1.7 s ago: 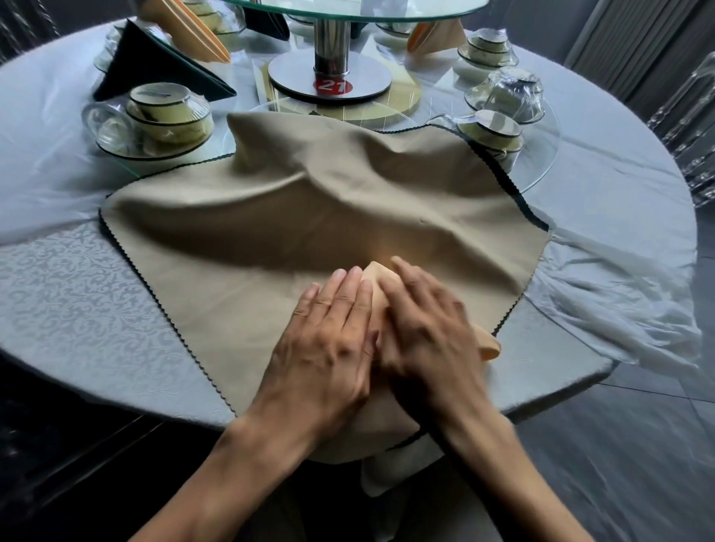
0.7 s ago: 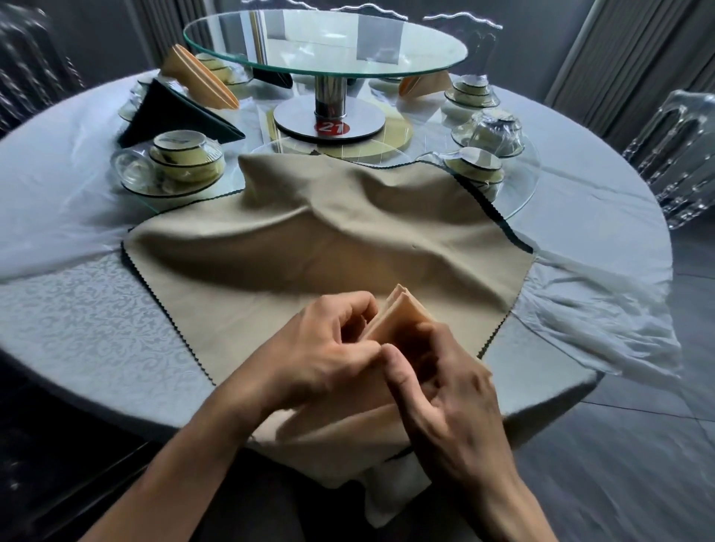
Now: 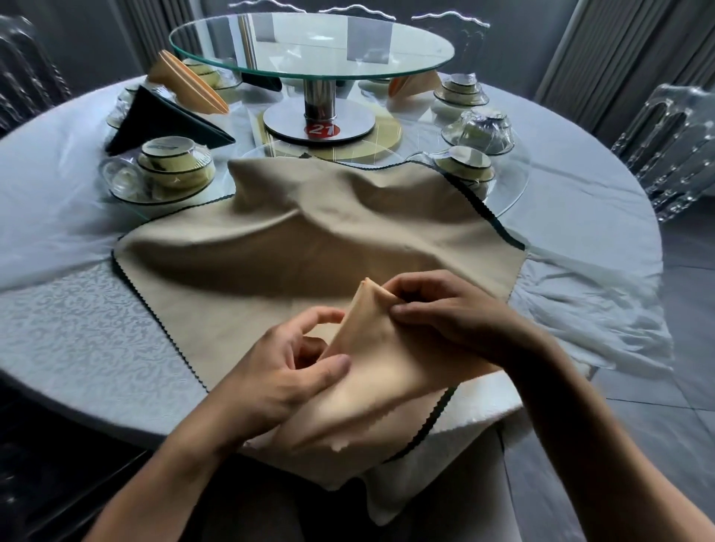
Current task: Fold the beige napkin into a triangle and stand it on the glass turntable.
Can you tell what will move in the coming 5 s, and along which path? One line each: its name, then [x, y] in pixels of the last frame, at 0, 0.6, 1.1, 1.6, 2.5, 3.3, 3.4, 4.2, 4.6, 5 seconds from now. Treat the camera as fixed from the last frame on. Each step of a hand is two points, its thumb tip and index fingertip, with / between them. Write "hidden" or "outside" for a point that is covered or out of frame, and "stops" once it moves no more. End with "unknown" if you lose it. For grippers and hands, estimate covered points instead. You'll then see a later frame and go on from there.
beige cloth napkin: [374, 363] [365, 341] [344, 336] [336, 326] [411, 195] [357, 44] [283, 50] [139, 124] [148, 134] [162, 139]
beige cloth napkin: [315, 263] [315, 263] [315, 263] [315, 263] [331, 286] [330, 329] [321, 354] [361, 342] stops
dark green cloth napkin: [492, 221] [492, 221] [492, 221] [492, 221] [488, 218] [449, 269] [418, 277] [155, 296] stops
left hand: [350, 361]/[351, 317] [338, 400]/[327, 398] [328, 395]/[326, 375] [347, 359]/[352, 342] [299, 138]/[268, 182] [285, 257]/[294, 268] [267, 316]/[275, 326] [222, 213]/[231, 178] [203, 232]/[214, 190] [192, 231]/[201, 213]
right hand: [386, 316]/[375, 306] [409, 342]/[398, 324] [394, 345]/[400, 306] [398, 336]/[390, 304] [440, 271]/[433, 269] [405, 111]/[396, 106] [354, 139]/[344, 140] [219, 201]/[230, 211] [225, 218]/[241, 229] [225, 227]/[235, 235]

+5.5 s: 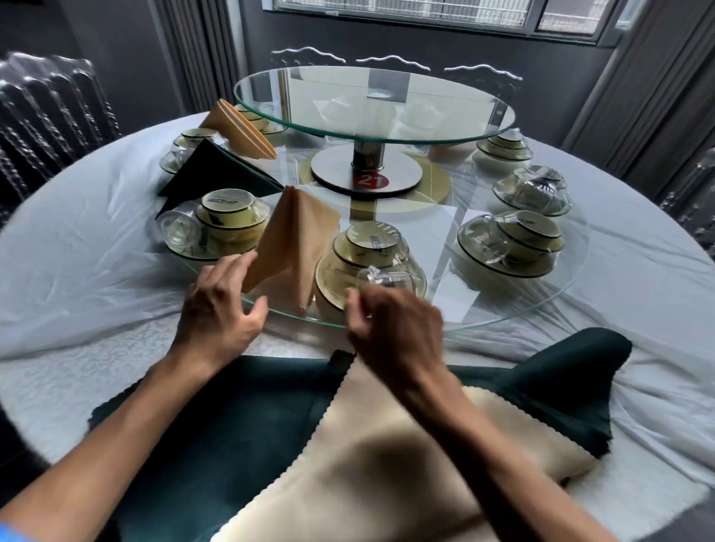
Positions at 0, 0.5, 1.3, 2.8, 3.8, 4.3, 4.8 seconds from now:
beige cloth napkin: [402, 464] [402, 464] [402, 464] [426, 449] [387, 357] [393, 358] [394, 361]
dark green cloth napkin: [268, 419] [268, 419] [268, 419] [279, 420] [414, 218] outside outside
round glass turntable: [368, 181] [376, 186] [388, 185] [375, 183] stops
left hand: [259, 299]/[254, 260] [402, 321]/[403, 284] [379, 334]/[376, 300] [333, 480]/[312, 427] [365, 308]/[371, 269] [374, 496]/[361, 486] [369, 483]/[359, 483]
right hand: [355, 289]/[374, 322] [480, 319]/[493, 314] [497, 316]/[485, 310] [512, 360]/[529, 345] [477, 262]/[463, 221] [463, 517]/[441, 476] outside/[460, 511]

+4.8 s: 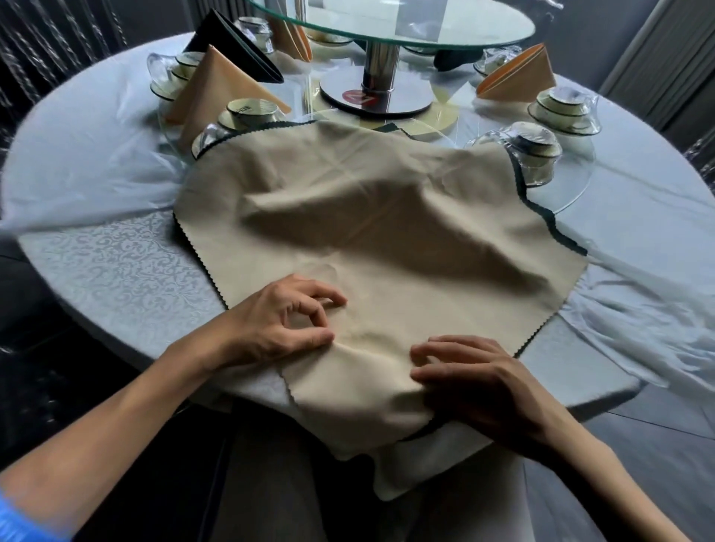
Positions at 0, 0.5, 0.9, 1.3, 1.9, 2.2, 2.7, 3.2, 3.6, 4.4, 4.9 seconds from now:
beige cloth napkin: [374, 263] [375, 263] [374, 262] [376, 248] [388, 289] [396, 276] [398, 280] [401, 295] [397, 287] [396, 281] [391, 278]
left hand: [334, 337]/[328, 342] [322, 414]/[341, 392] [303, 376]/[340, 351] [310, 293]/[316, 316] [339, 222]/[335, 246] [365, 294]/[359, 265] [316, 338]/[308, 345] [357, 350]/[364, 297] [354, 357]/[366, 320] [366, 324]/[365, 302] [354, 197]/[354, 190]
right hand: [426, 391]/[410, 368] [430, 377]/[415, 376] [432, 335]/[432, 354] [456, 332]/[448, 329] [494, 264]/[501, 278] [463, 320]/[459, 284] [503, 348]/[504, 357] [472, 307]/[463, 235] [465, 213]/[463, 224] [447, 174]/[450, 186] [450, 166]/[461, 155]

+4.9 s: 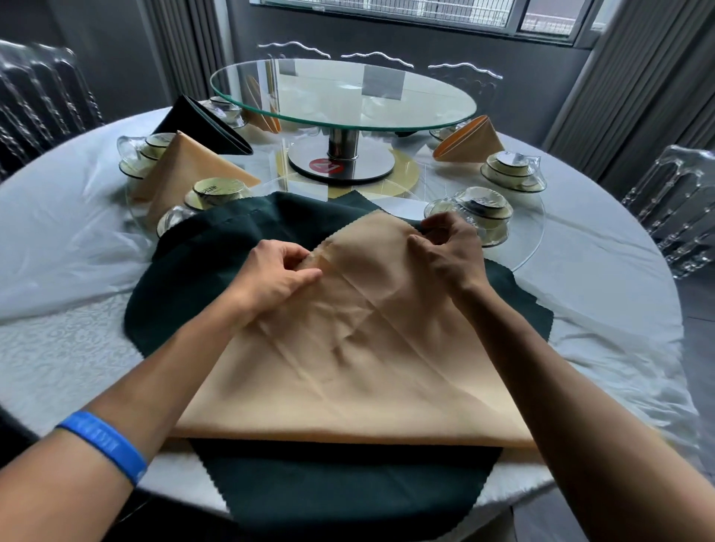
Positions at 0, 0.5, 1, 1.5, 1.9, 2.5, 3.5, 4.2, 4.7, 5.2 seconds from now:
beige cloth napkin: [363, 346] [358, 343] [357, 336] [350, 347] [353, 343] [366, 348] [379, 357] [384, 371] [381, 367] [376, 373]
left hand: [319, 272]/[320, 265] [309, 260]/[316, 263] [363, 399]/[361, 386] [370, 470]/[367, 408] [381, 464]/[375, 408] [203, 439]/[210, 357] [168, 267]/[188, 264] [319, 277]/[311, 277] [328, 265]/[319, 265] [241, 348]/[234, 328]
right hand: [410, 237]/[419, 226] [401, 229]/[413, 222] [402, 228]/[411, 220] [367, 423]/[369, 396] [596, 441]/[607, 396] [382, 439]/[399, 399] [322, 434]/[327, 422] [349, 467]/[345, 424] outside/[337, 428] outside/[328, 428]

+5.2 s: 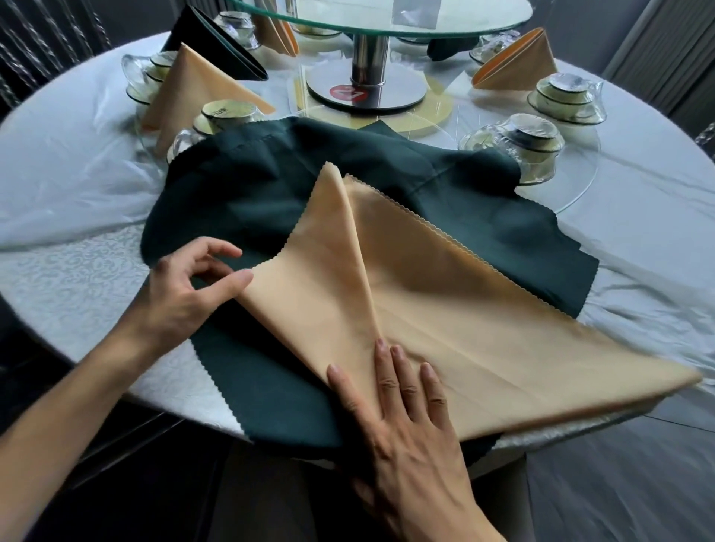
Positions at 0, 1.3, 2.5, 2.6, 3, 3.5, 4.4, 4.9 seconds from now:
beige cloth napkin: [397, 313] [400, 315] [395, 309] [393, 308] [390, 309] [387, 310] [373, 300] [368, 294]
left hand: [253, 279]/[248, 259] [256, 295]/[250, 297] [353, 384]/[334, 337] [363, 389]/[335, 334] [400, 428]/[339, 331] [404, 436]/[333, 341] [410, 452]/[346, 338] [403, 436]/[397, 357]
right hand: [347, 469]/[344, 365] [377, 485]/[367, 389] [371, 500]/[366, 390] [388, 501]/[375, 394] [554, 419]/[516, 370] [651, 390]/[636, 376] [379, 172]/[380, 182] [375, 175]/[373, 179]

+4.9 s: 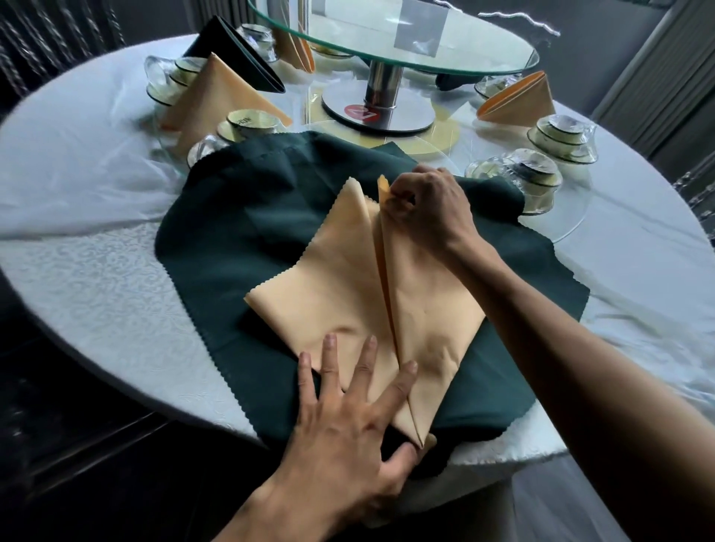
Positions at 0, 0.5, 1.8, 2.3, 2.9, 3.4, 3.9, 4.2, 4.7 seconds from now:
beige cloth napkin: [380, 307] [356, 322] [342, 328] [341, 326] [346, 328] [352, 313] [420, 363] [385, 383] [380, 386]
left hand: [409, 448]/[404, 370] [261, 423]/[341, 380] [273, 451]/[341, 390] [289, 451]/[345, 401] [286, 438]/[349, 399] [314, 390]/[351, 358] [404, 225]/[414, 223] [386, 306]/[389, 312] [390, 283]/[389, 267]
right hand: [392, 195]/[390, 198] [398, 233]/[403, 237] [393, 233]/[394, 230] [343, 367]/[347, 327] [393, 426]/[397, 352] [415, 390]/[370, 351] [536, 314]/[487, 291] [447, 324]/[458, 338] [425, 301]/[429, 289]

